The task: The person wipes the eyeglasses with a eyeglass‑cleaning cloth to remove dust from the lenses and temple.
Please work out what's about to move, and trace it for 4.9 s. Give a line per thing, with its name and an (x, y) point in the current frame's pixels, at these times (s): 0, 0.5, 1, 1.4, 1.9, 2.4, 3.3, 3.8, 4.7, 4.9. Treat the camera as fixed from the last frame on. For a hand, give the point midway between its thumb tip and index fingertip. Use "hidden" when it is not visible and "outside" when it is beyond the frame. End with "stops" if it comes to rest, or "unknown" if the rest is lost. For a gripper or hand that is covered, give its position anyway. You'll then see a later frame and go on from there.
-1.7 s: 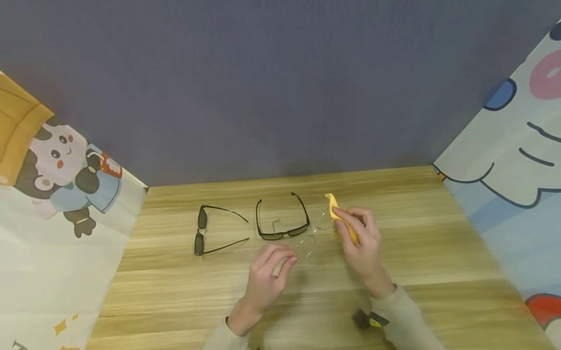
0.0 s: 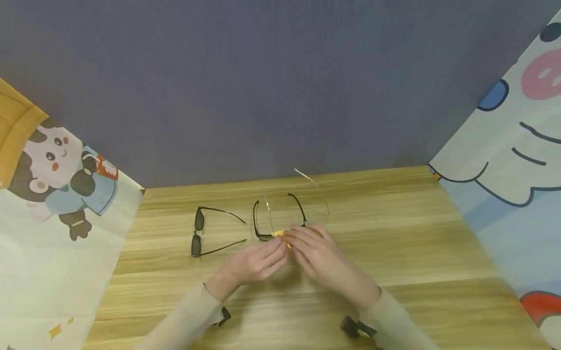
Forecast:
yellow cleaning cloth: (283, 237) (289, 237) (289, 244) (285, 244) (291, 244) (289, 249) (293, 246) (289, 244) (326, 220) (320, 227)
right hand: (289, 247) (298, 247) (291, 246) (286, 247) (293, 248) (288, 247) (294, 248) (291, 251) (329, 219) (324, 225)

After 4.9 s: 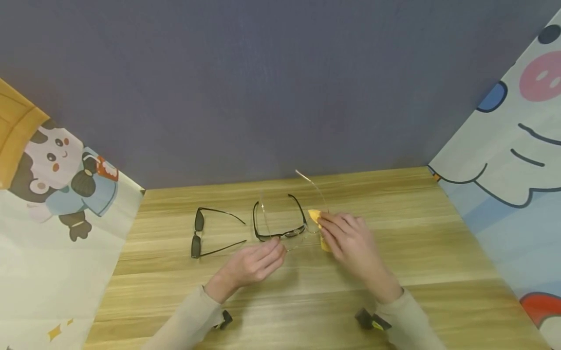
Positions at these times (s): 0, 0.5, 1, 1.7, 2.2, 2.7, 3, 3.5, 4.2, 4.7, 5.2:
thin wire-frame round eyeglasses: (302, 231) (303, 232) (303, 234) (302, 234) (302, 234) (303, 235) (303, 235) (303, 232) (303, 224) (298, 209) (306, 208)
yellow cleaning cloth: (320, 227) (314, 239) (323, 242) (317, 244) (323, 242) (317, 246) (321, 243) (325, 238) (340, 235) (332, 240) (311, 245)
left hand: (283, 252) (283, 251) (282, 252) (283, 252) (283, 252) (283, 252) (284, 252) (285, 253) (288, 248) (282, 240) (287, 235)
right hand: (323, 226) (313, 238) (319, 232) (314, 236) (321, 231) (313, 237) (318, 234) (324, 227) (353, 226) (343, 230) (318, 233)

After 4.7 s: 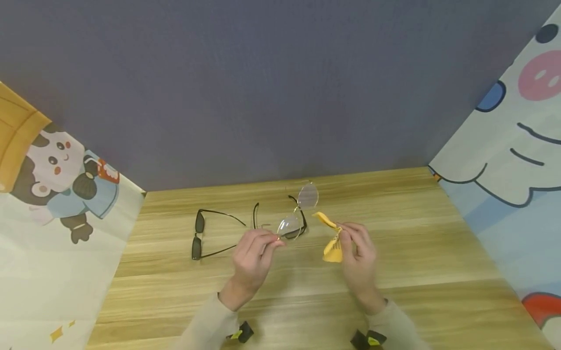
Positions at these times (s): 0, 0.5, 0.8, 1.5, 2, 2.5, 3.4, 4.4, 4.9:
thin wire-frame round eyeglasses: (297, 210) (305, 208) (298, 203) (291, 200) (286, 200) (284, 202) (288, 209) (280, 205) (282, 209)
yellow cleaning cloth: (332, 240) (311, 246) (304, 247) (296, 245) (297, 248) (306, 249) (301, 255) (315, 254) (301, 263)
left hand: (282, 240) (287, 236) (291, 235) (293, 233) (287, 233) (281, 236) (285, 239) (276, 236) (282, 239)
right hand: (343, 230) (318, 234) (310, 236) (298, 239) (298, 242) (305, 245) (299, 251) (312, 251) (295, 259)

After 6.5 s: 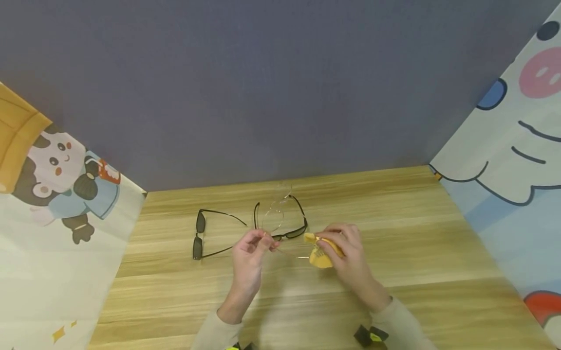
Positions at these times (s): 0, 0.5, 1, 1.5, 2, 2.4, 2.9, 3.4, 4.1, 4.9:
thin wire-frame round eyeglasses: (281, 208) (293, 225) (311, 234) (313, 236) (316, 239) (313, 238) (315, 240) stops
yellow cleaning cloth: (322, 251) (326, 219) (315, 219) (316, 216) (318, 216) (318, 220) (323, 230) (318, 221) (319, 226) (321, 231)
left hand: (274, 240) (285, 252) (298, 267) (298, 267) (302, 271) (302, 273) (302, 277) (307, 284) (302, 280) (303, 281)
right hand: (321, 242) (338, 215) (327, 209) (329, 212) (330, 212) (331, 217) (330, 225) (330, 218) (331, 222) (330, 225)

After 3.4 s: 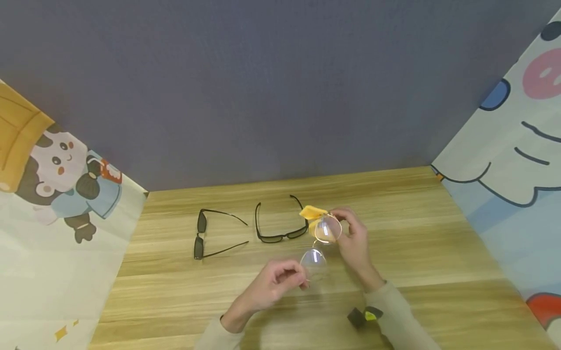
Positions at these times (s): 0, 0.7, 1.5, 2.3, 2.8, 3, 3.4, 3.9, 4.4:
thin wire-frame round eyeglasses: (320, 246) (316, 244) (317, 244) (319, 250) (325, 252) (328, 252) (335, 244) (347, 225) (350, 219)
yellow cleaning cloth: (319, 222) (321, 227) (322, 231) (320, 229) (328, 235) (334, 237) (349, 241) (366, 248) (387, 251)
left hand: (308, 284) (304, 281) (304, 281) (306, 287) (308, 287) (310, 284) (318, 277) (332, 247) (329, 234)
right hand: (331, 219) (333, 222) (331, 226) (332, 223) (338, 230) (344, 232) (359, 235) (378, 241) (403, 246)

